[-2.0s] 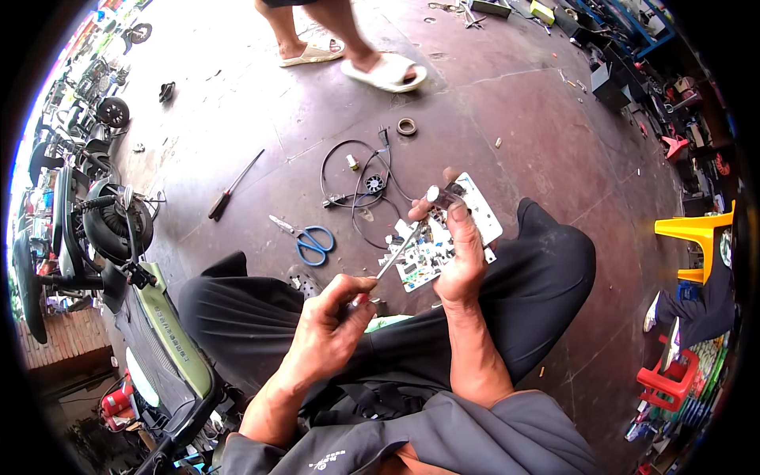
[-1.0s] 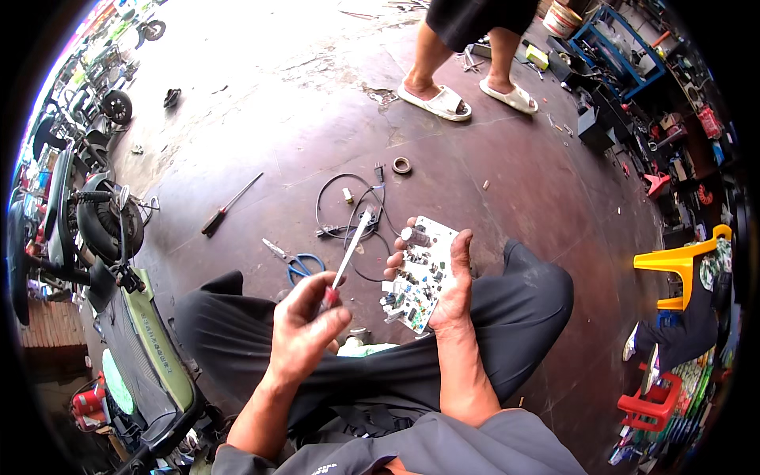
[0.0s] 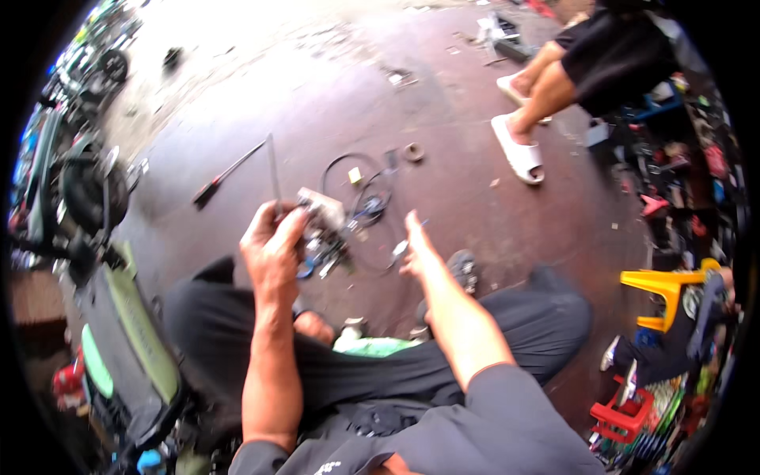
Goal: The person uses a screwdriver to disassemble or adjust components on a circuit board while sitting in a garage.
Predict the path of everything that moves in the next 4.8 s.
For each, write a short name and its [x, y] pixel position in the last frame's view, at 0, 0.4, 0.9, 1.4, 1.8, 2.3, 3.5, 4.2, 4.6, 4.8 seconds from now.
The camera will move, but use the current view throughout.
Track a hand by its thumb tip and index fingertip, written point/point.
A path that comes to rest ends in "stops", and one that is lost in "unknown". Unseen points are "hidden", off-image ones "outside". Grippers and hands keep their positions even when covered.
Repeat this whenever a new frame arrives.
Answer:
white circuit board: [321, 232] [362, 225] [383, 228] [373, 235] [381, 239] [378, 240] [440, 271] [421, 276] [426, 262] [420, 269]
red-handled flat screwdriver: [277, 196] [311, 192] [346, 207] [342, 214] [356, 217] [372, 235] [396, 283] [393, 302] [396, 303] [384, 286]
left hand: [299, 209]/[299, 209] [324, 198]/[325, 205] [362, 225]/[351, 238] [364, 236]/[357, 243] [369, 242]/[367, 233] [380, 249]/[374, 248] [379, 324]/[386, 292] [398, 320]/[398, 288] [406, 321]/[400, 288] [378, 313]/[379, 283]
right hand: [410, 211]/[408, 230] [385, 179]/[342, 174] [386, 251]/[379, 200] [374, 249]/[370, 204] [384, 260]/[373, 211] [387, 240]/[374, 231] [486, 230]/[444, 211] [449, 239]/[432, 215] [420, 254]/[433, 216] [413, 260]/[429, 219]

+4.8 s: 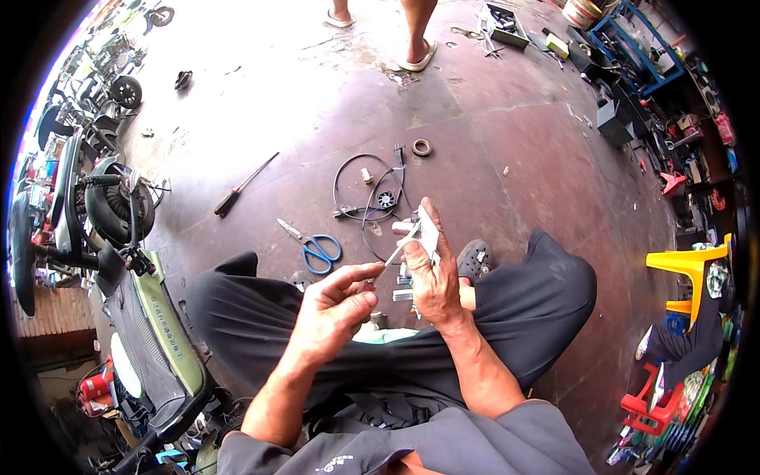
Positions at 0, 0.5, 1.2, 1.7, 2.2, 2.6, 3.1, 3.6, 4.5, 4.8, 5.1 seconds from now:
white circuit board: [419, 252] [427, 254] [415, 254] [412, 242] [379, 266] [409, 245] [404, 241] [408, 240] [414, 252] [415, 267] [414, 265]
red-handled flat screwdriver: [382, 268] [395, 285] [391, 293] [384, 276] [347, 273] [371, 254] [353, 263] [365, 257] [363, 256] stops
left hand: [377, 294]/[379, 266] [390, 320]/[391, 288] [395, 305]/[394, 279] [386, 306]/[387, 276] [328, 304]/[339, 282] [353, 279]/[370, 255] [333, 287]/[348, 267] [346, 281]/[361, 259] [354, 265]/[363, 238] [410, 199]/[391, 194] [407, 178]/[389, 174]
right hand: [410, 242]/[426, 203] [422, 242]/[431, 197] [410, 248]/[421, 208] [382, 257]/[423, 202] [357, 297]/[375, 229] [377, 263]/[406, 210] [374, 263]/[404, 204] [380, 261]/[405, 207] [398, 257]/[407, 210] [446, 224]/[391, 232] [446, 223]/[393, 228]

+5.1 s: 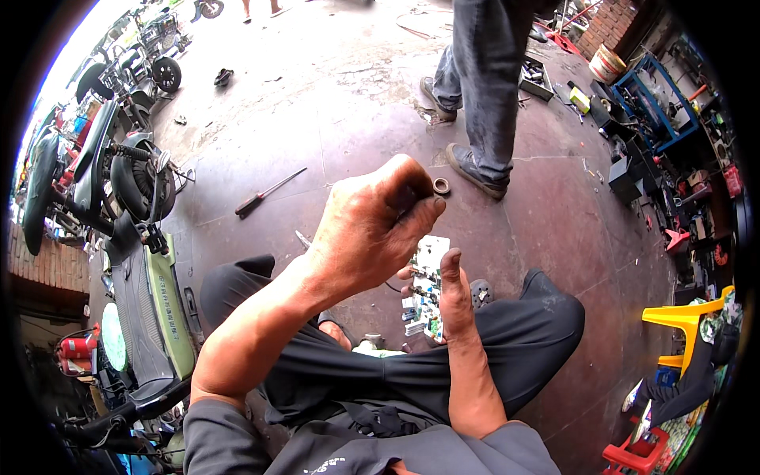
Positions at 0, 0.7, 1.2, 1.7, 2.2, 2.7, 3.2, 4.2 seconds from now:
white circuit board: [426, 287] [431, 286] [428, 290] [439, 275] [436, 268] stops
red-handled flat screwdriver: [388, 264] [391, 257] [359, 303] hidden hidden hidden hidden hidden
left hand: [438, 207]/[423, 202] [387, 253]/[381, 241] [394, 250]/[397, 238] [422, 260]/[419, 256] [426, 258]/[426, 258] [424, 255]/[425, 255] [426, 257]/[424, 256] [431, 258]/[423, 256]
right hand: [461, 253]/[412, 254] [469, 253]/[420, 244] [444, 256]/[410, 248] [441, 261]/[429, 254] [442, 255]/[427, 251] [444, 254]/[429, 259] [439, 257]/[431, 243] [439, 257]/[433, 244]

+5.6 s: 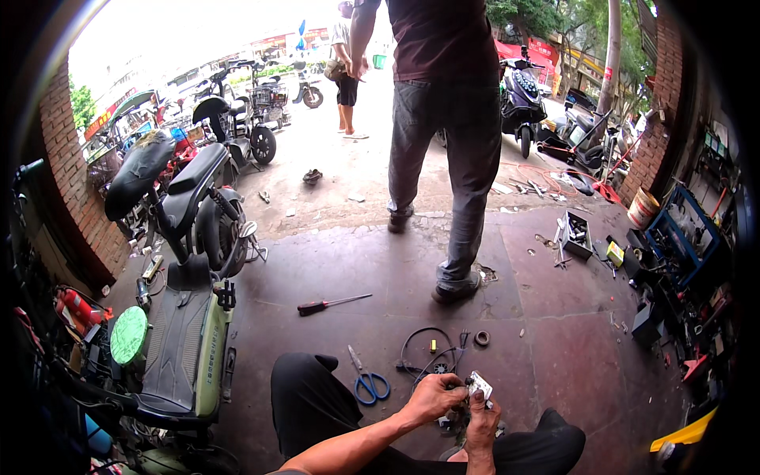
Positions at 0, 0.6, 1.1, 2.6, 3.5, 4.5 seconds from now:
white circuit board: [470, 399] [472, 399] [473, 400] [476, 407] [481, 411] [495, 404]
red-handled flat screwdriver: hidden [413, 428] [413, 428] [397, 381] [438, 412] [431, 431]
left hand: [465, 390]/[462, 391] [465, 387]/[464, 388] [463, 387]/[461, 389] [397, 359]/[395, 357] [434, 422]/[437, 406] [417, 448]/[426, 432]
right hand: [477, 392]/[473, 380] [486, 388]/[466, 393] [487, 388]/[468, 396] [513, 386]/[478, 380] [521, 387]/[486, 389] [537, 388]/[500, 380]

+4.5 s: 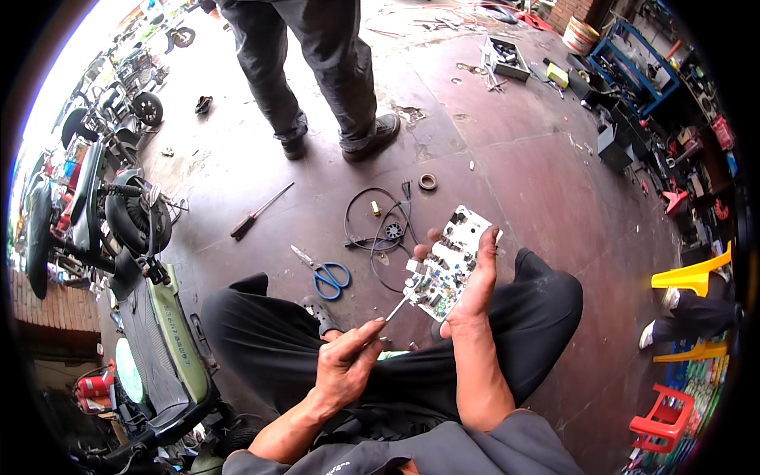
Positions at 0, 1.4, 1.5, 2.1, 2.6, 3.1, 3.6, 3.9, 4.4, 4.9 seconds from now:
white circuit board: [450, 264] [443, 266] [443, 266] [443, 267] [439, 269] [426, 260] [419, 258] [435, 253] stops
red-handled flat screwdriver: [386, 319] [364, 297] [372, 280] [422, 273] [419, 272] [400, 258] [394, 260] [361, 260] [363, 306] [370, 304]
left hand: [379, 346]/[381, 323] [381, 314]/[374, 294] [386, 309]/[378, 288] [416, 294]/[413, 273] [420, 298]/[415, 272] [409, 281]/[405, 265] [404, 279]/[396, 265] [375, 289]/[367, 266] [349, 331]/[358, 311] [357, 329]/[366, 310]
right hand: [498, 232]/[446, 230] [491, 238]/[440, 234] [488, 239]/[436, 235] [477, 239]/[433, 237] [470, 231]/[433, 232] [438, 247]/[415, 246] [421, 263]/[408, 261] [445, 253]/[422, 242] [435, 263]/[419, 243] [437, 251]/[420, 242]

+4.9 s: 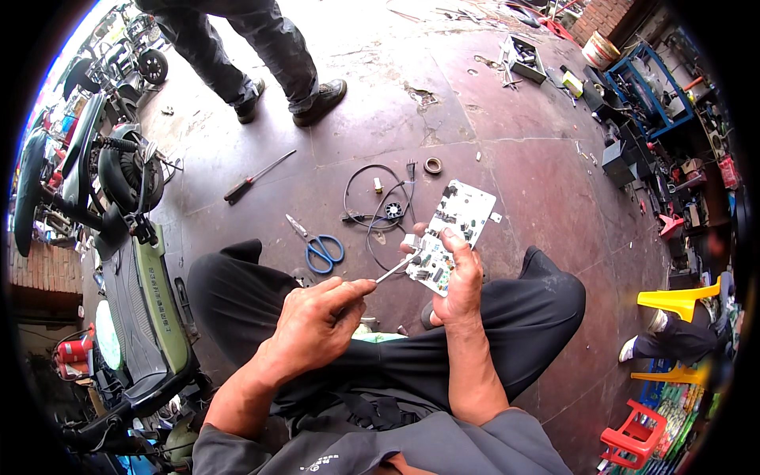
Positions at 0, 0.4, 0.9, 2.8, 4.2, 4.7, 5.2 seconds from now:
white circuit board: [451, 236] [452, 236] [450, 236] [475, 231] [481, 223] [477, 223] [462, 229]
red-handled flat screwdriver: [378, 280] [376, 283] [375, 284] [410, 278] [416, 276] [407, 277] [408, 270]
left hand: [360, 306]/[372, 287] [360, 309]/[369, 290] [362, 311]/[370, 289] [402, 304]/[401, 284] [411, 303]/[409, 284] [416, 300]/[413, 283] [410, 287]/[406, 270]
right hand: [451, 234]/[432, 222] [461, 225]/[435, 221] [462, 225]/[434, 222] [467, 240]/[453, 220] [466, 233]/[466, 209] [477, 226]/[460, 213] [473, 226]/[458, 220]

